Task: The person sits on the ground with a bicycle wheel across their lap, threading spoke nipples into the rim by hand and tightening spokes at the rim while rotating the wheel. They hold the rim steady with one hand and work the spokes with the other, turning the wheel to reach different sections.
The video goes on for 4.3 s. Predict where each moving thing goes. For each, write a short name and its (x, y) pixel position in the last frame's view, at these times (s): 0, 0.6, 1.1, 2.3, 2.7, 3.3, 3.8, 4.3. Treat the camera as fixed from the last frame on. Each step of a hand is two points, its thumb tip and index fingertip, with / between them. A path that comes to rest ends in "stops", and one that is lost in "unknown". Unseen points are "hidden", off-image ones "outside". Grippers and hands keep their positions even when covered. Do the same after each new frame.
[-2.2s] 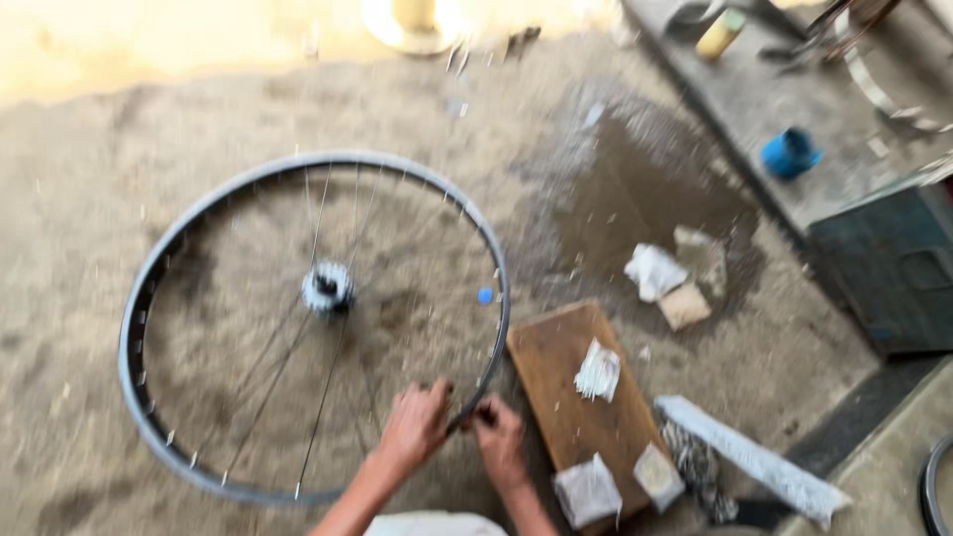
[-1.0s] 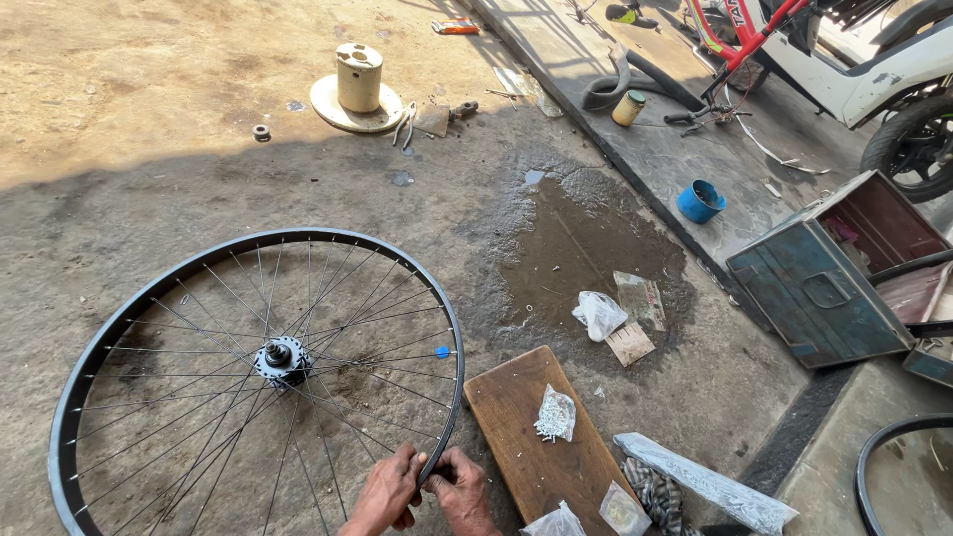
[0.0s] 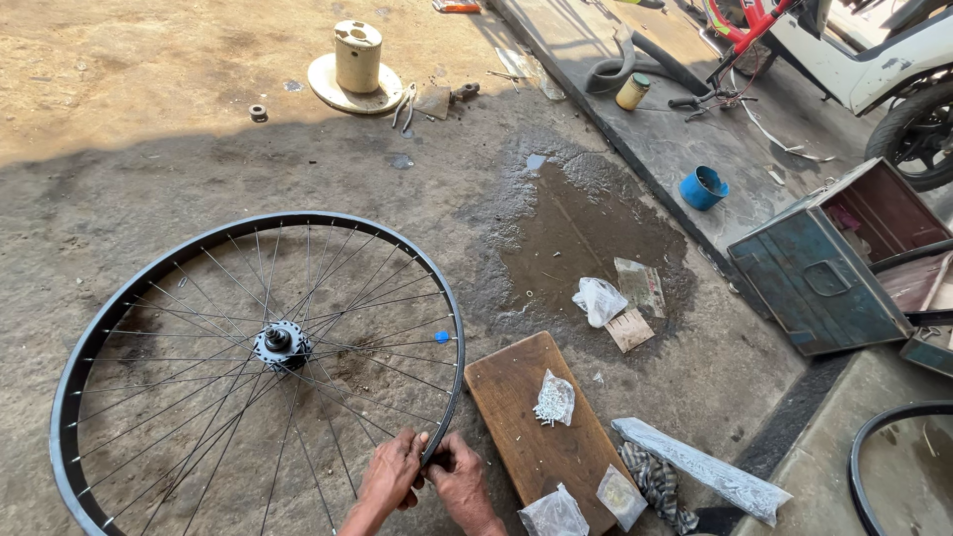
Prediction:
black spoked bicycle wheel: (277, 354) (271, 356) (260, 345) (286, 336) (287, 335) (292, 344) (300, 348) (302, 350)
left hand: (424, 433)/(418, 446) (423, 438)/(421, 445) (412, 441)/(410, 447) (367, 428)/(344, 425) (379, 461)/(377, 471) (434, 410)/(439, 426) (441, 411)/(445, 425) (442, 412)/(447, 421)
right hand: (423, 460)/(429, 454) (455, 458)/(455, 448) (563, 438)/(559, 429) (547, 434)/(543, 429) (453, 445)/(448, 447) (473, 452)/(472, 442) (465, 444)/(470, 440) (468, 442)/(472, 441)

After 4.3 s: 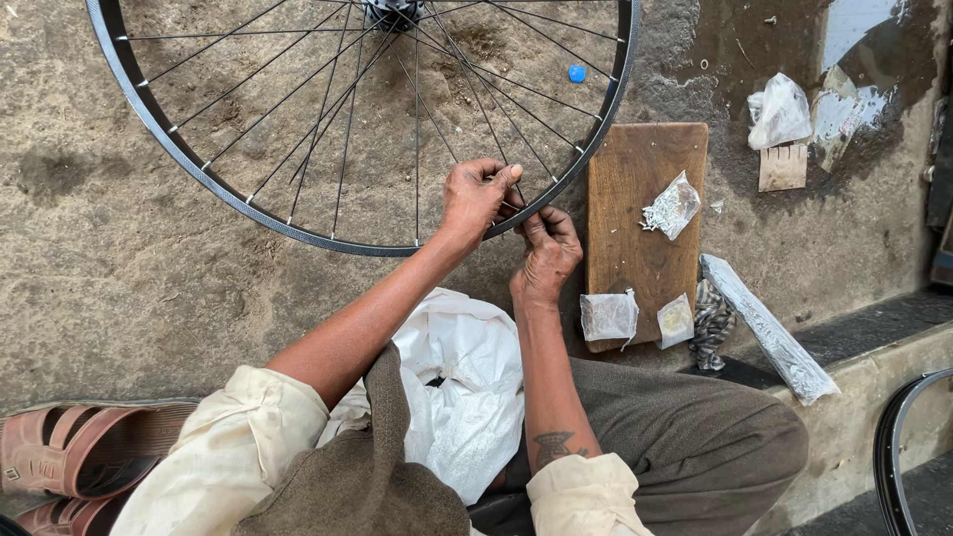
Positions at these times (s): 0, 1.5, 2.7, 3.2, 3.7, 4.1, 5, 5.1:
black spoked bicycle wheel: (387, 22) (383, 11) outside outside outside outside outside outside
left hand: (520, 169)/(519, 180) (516, 187)/(511, 169) (541, 185)/(523, 186) (537, 186)/(522, 199) (533, 189)/(518, 200) (533, 192)/(519, 200) (529, 185)/(519, 191) (529, 183)/(517, 189)
right hand: (533, 210)/(537, 211) (525, 211)/(530, 208) (522, 212)/(531, 207) (521, 215)/(532, 207) (525, 218)/(532, 205) (529, 219)/(536, 204) (533, 210)/(537, 195) (541, 206)/(545, 192)

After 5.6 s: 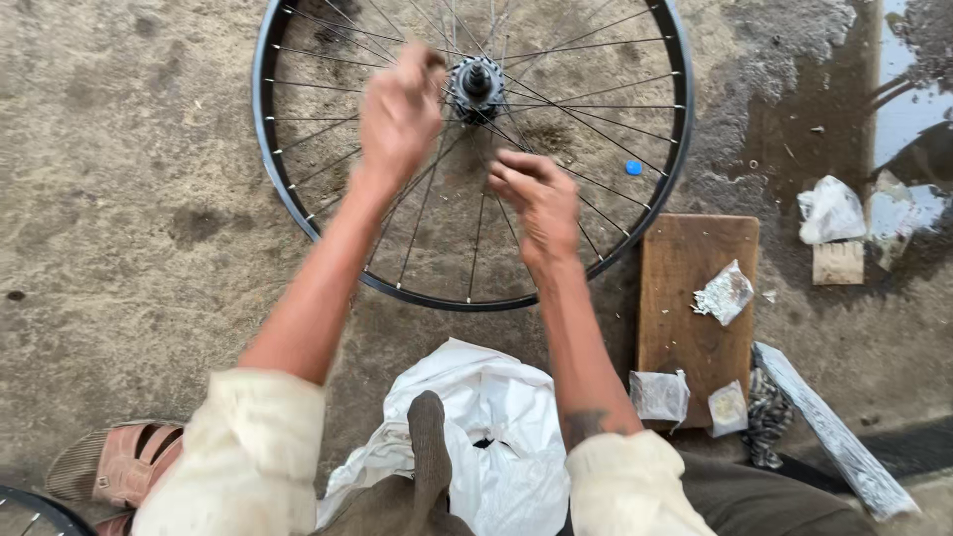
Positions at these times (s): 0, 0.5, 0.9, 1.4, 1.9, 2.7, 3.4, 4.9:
black spoked bicycle wheel: (475, 92) (477, 98) (482, 92) (472, 91) (464, 107) (443, 98) (442, 87) (509, 163)
left hand: (418, 94)/(438, 78) (396, 73)/(410, 56) (480, 205)/(481, 214) (461, 222)/(468, 188) (464, 296)/(464, 282) (502, 272)/(495, 266) (513, 260)/(504, 236) (588, 173)/(607, 185)
right hand: (507, 171)/(508, 155) (435, 183)/(436, 169) (490, 260)/(488, 242) (512, 250)/(495, 229) (512, 249)/(506, 234) (693, 309)/(696, 294) (662, 320)/(663, 311) (770, 165)/(764, 122)

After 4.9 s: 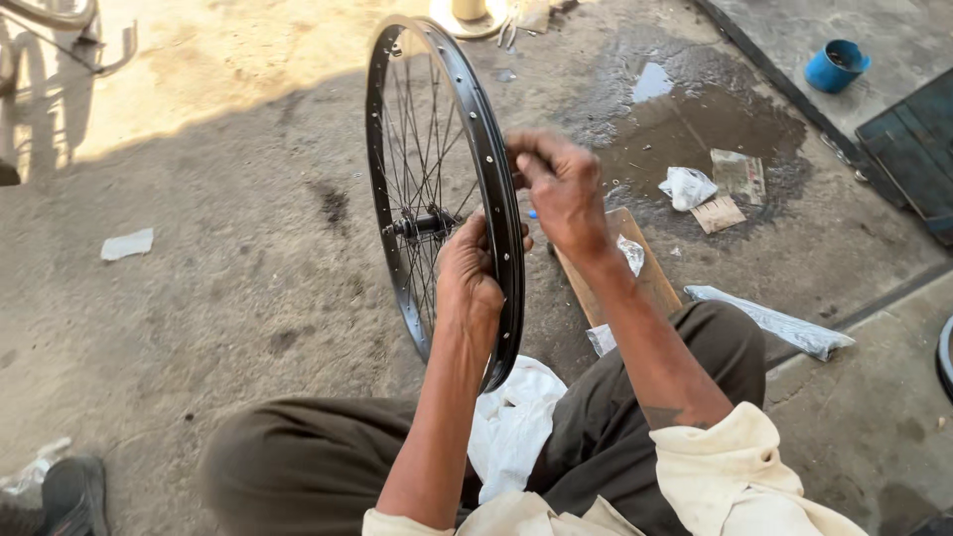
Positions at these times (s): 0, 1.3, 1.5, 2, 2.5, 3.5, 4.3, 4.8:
black spoked bicycle wheel: (436, 220) (402, 218) (408, 215) (421, 215) (422, 214) (433, 215) (428, 222) (418, 225)
small silver spoke nipple: hidden (563, 141) (540, 165) (533, 195) (526, 200) hidden hidden hidden
left hand: (481, 208)/(496, 210) (454, 184)/(473, 184) (463, 186)/(471, 185) (489, 205)/(488, 205) (501, 204)/(499, 206) (518, 204)/(509, 195) (495, 206)/(505, 198) (471, 212)/(480, 196)
right hand: (530, 155)/(514, 140) (563, 147)/(564, 134) (547, 168)/(549, 153) (537, 197)/(539, 184) (529, 206)/(528, 192) (537, 203)/(537, 188) (515, 212)/(513, 193) (487, 219)/(489, 202)

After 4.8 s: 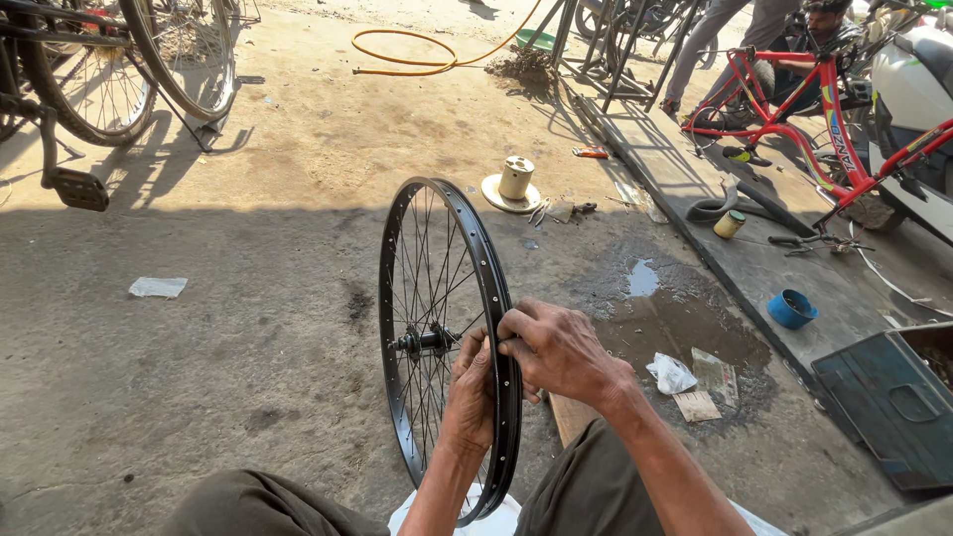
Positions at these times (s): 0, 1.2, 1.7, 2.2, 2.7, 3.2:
left hand: (488, 340)/(498, 329) (474, 336)/(496, 336) (485, 341)/(506, 352) (498, 348)/(517, 358) (486, 349)/(514, 361) (493, 331)/(514, 340)
right hand: (504, 349)/(509, 335) (497, 352)/(503, 338) (462, 251)/(464, 227) (446, 253)/(447, 238) (430, 259)/(431, 248) (438, 238)/(438, 233)

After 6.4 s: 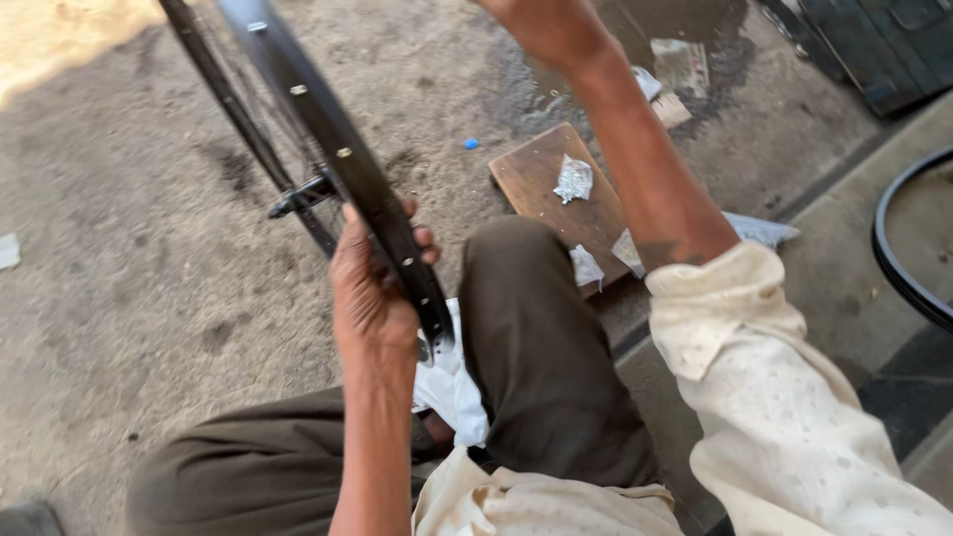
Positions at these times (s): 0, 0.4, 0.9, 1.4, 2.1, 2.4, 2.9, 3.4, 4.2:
black spoked bicycle wheel: (320, 179) (297, 198) (269, 208) (299, 206) (316, 187) (319, 189) (322, 189) stops
left hand: (347, 214)/(378, 205) (305, 249)/(331, 234) (300, 294)/(331, 288) (339, 284)/(369, 271) (404, 221)/(434, 209) (419, 207)/(440, 206) (425, 205)/(439, 202) (432, 207)/(446, 205) (417, 232)/(427, 224)
right hand: (471, 7)/(472, 13) (568, 215)/(567, 210) (563, 219)/(561, 208) (565, 225)/(572, 218) (593, 195)/(596, 191) (638, 159)/(635, 151) (467, 211)/(465, 204) (454, 207)/(449, 194) (436, 235)/(424, 222)

